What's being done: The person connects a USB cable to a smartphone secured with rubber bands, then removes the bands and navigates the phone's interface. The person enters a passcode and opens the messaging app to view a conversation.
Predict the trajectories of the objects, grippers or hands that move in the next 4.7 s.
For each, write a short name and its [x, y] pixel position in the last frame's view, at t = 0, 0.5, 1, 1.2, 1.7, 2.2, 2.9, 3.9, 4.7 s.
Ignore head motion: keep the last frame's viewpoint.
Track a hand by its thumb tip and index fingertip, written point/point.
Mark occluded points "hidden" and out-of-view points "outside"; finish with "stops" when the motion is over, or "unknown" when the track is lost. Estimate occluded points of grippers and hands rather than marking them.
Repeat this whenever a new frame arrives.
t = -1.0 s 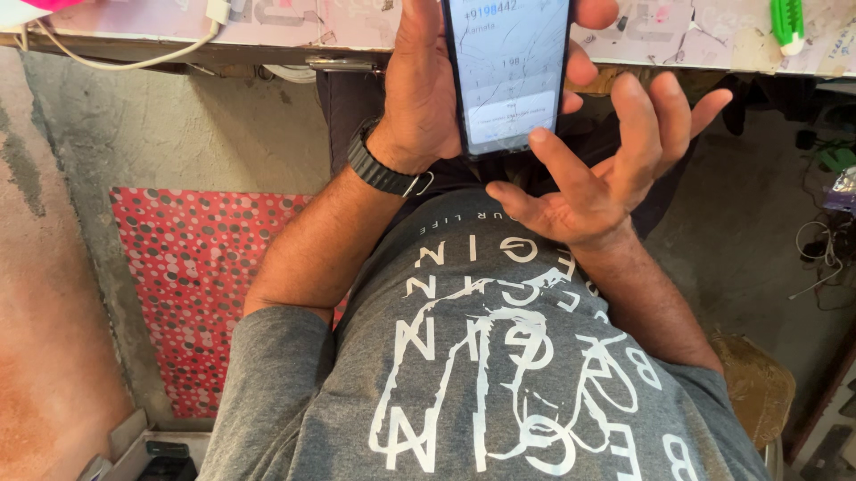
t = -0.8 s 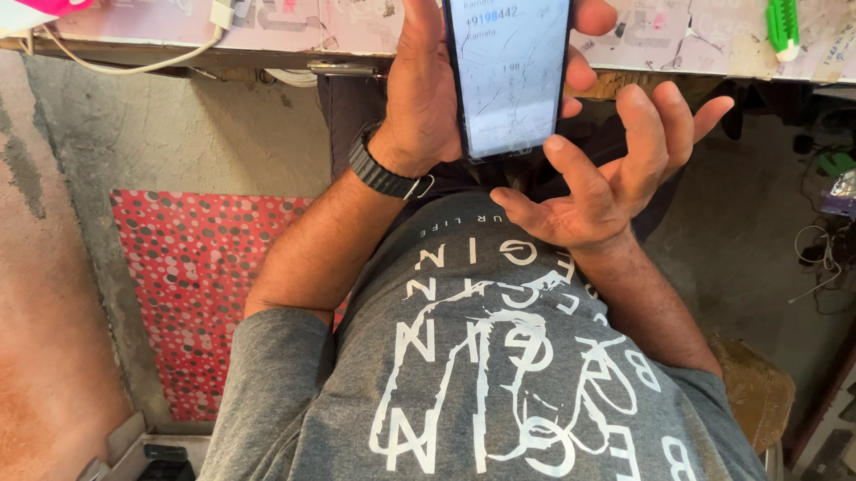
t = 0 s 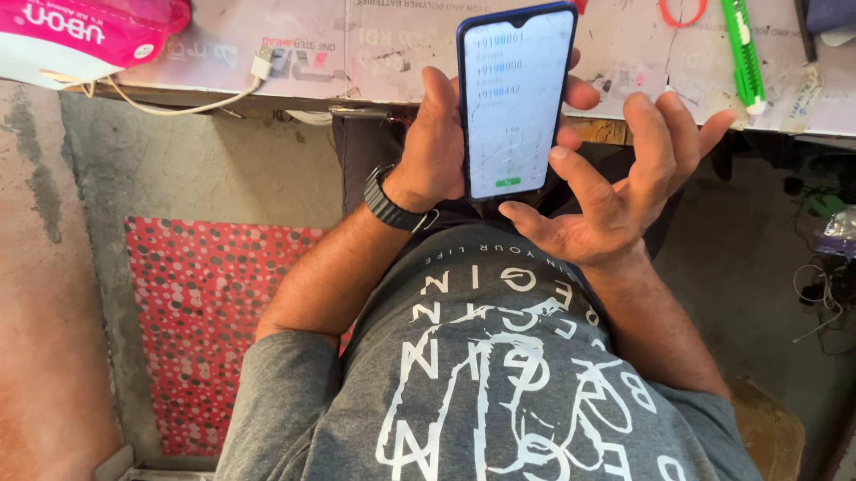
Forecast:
blue smartphone with cracked screen: [514, 104] [519, 108] [499, 100] [496, 102] [482, 110] [487, 110] [497, 112] [467, 123] [453, 139]
left hand: [420, 82]/[558, 62] [428, 80]/[565, 63] [414, 80]/[546, 46] [407, 91]/[543, 44] [354, 56]/[524, 97] [384, 50]/[524, 75] [393, 44]/[540, 70] [377, 48]/[493, 85] [400, 48]/[459, 102]
right hand: [505, 203]/[559, 150] [510, 190]/[593, 135] [492, 207]/[580, 134] [471, 199]/[579, 128] [482, 186]/[557, 144] [478, 197]/[560, 141] [481, 204]/[565, 139] [469, 202]/[530, 170] [461, 215]/[487, 214]

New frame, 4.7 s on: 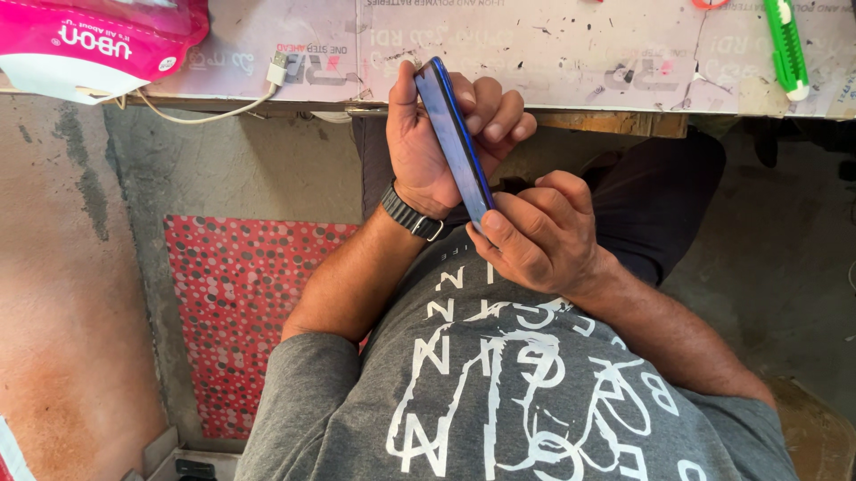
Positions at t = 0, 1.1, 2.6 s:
blue smartphone with cracked screen: [456, 146] [465, 135] [506, 118]
left hand: [403, 59]/[461, 109] [387, 59]/[475, 82] [414, 45]/[537, 71]
right hand: [468, 219]/[489, 218] [475, 215]/[521, 196] [491, 212]/[571, 154]

